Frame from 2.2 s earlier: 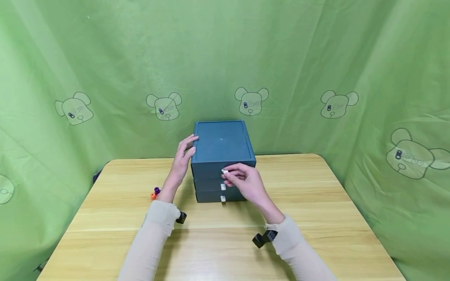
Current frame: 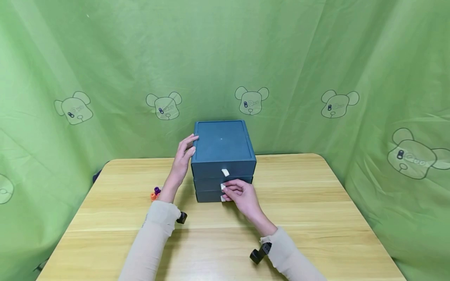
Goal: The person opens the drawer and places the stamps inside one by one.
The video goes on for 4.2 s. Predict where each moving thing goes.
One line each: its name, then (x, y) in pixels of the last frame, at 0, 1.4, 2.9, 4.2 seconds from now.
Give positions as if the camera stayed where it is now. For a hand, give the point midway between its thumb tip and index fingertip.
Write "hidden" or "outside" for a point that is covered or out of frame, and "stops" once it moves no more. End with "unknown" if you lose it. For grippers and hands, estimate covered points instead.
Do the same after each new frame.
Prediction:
blue-gray plastic drawer with white pull tab: (219, 185) (218, 190) (221, 209) (222, 214)
right hand: (234, 187) (235, 193) (237, 215) (238, 221)

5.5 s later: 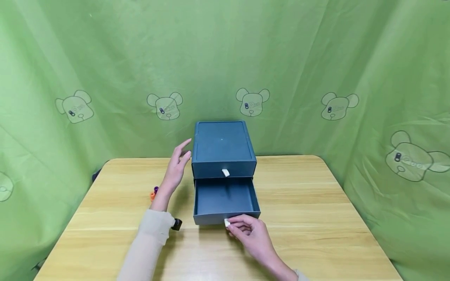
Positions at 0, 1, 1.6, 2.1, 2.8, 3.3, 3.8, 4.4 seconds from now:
small red stamp: hidden (157, 205) (157, 205) (157, 204) (156, 205) (159, 203) (166, 200) (180, 194)
left hand: (202, 145) (172, 181) (168, 196) (170, 198) (168, 201) (171, 199) (178, 196) (193, 192)

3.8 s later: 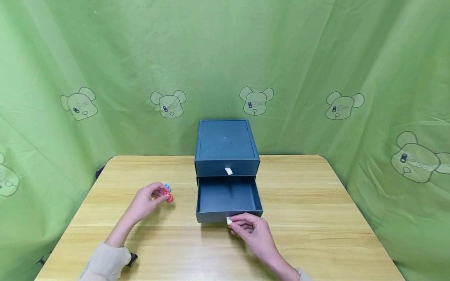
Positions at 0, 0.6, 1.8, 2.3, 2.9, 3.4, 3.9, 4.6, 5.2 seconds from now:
small red stamp: (169, 197) (183, 192) (208, 187) (224, 190) (236, 192) (242, 196) (246, 199) stops
left hand: (181, 194) (196, 190) (222, 186) (237, 188) (250, 190) (255, 193) (259, 197) stops

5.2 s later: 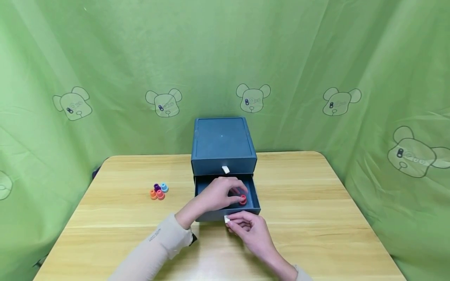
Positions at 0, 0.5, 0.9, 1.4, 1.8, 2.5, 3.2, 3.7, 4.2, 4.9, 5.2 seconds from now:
small red stamp: (160, 195) (160, 195) (160, 195) (160, 195) (160, 195) (161, 196) (167, 199) (168, 200) (172, 197) (176, 185) (182, 182)
left hand: (256, 195) (244, 192) (219, 188) (183, 190) (171, 189) (175, 192) (181, 197) (182, 199) (185, 196) (190, 184) (195, 181)

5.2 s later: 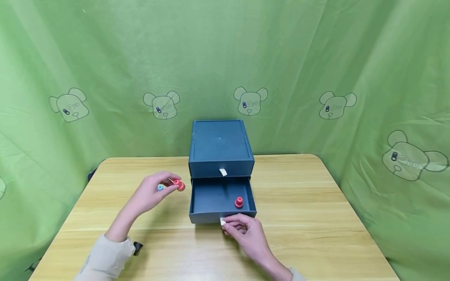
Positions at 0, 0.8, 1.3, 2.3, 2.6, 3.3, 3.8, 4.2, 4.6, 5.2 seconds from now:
small red stamp: (179, 185) (200, 187) (209, 190) (216, 195) (216, 197) (216, 197) (215, 198) (216, 194) stops
left hand: (192, 184) (213, 187) (222, 189) (228, 194) (229, 194) (229, 196) (229, 196) (229, 194) (230, 185) (213, 158)

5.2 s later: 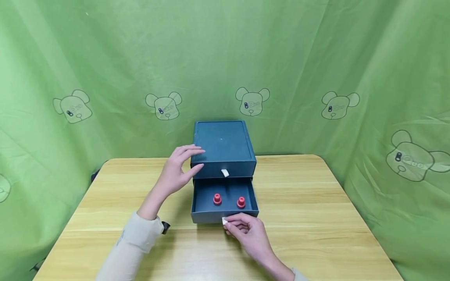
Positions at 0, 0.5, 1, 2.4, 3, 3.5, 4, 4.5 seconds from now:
blue-gray plastic drawer with white pull tab: (221, 214) (221, 213) (221, 212) (220, 203) (219, 196) (219, 190) (218, 187) (218, 186)
right hand: (235, 221) (235, 220) (236, 219) (235, 209) (234, 201) (234, 194) (234, 190) (234, 187)

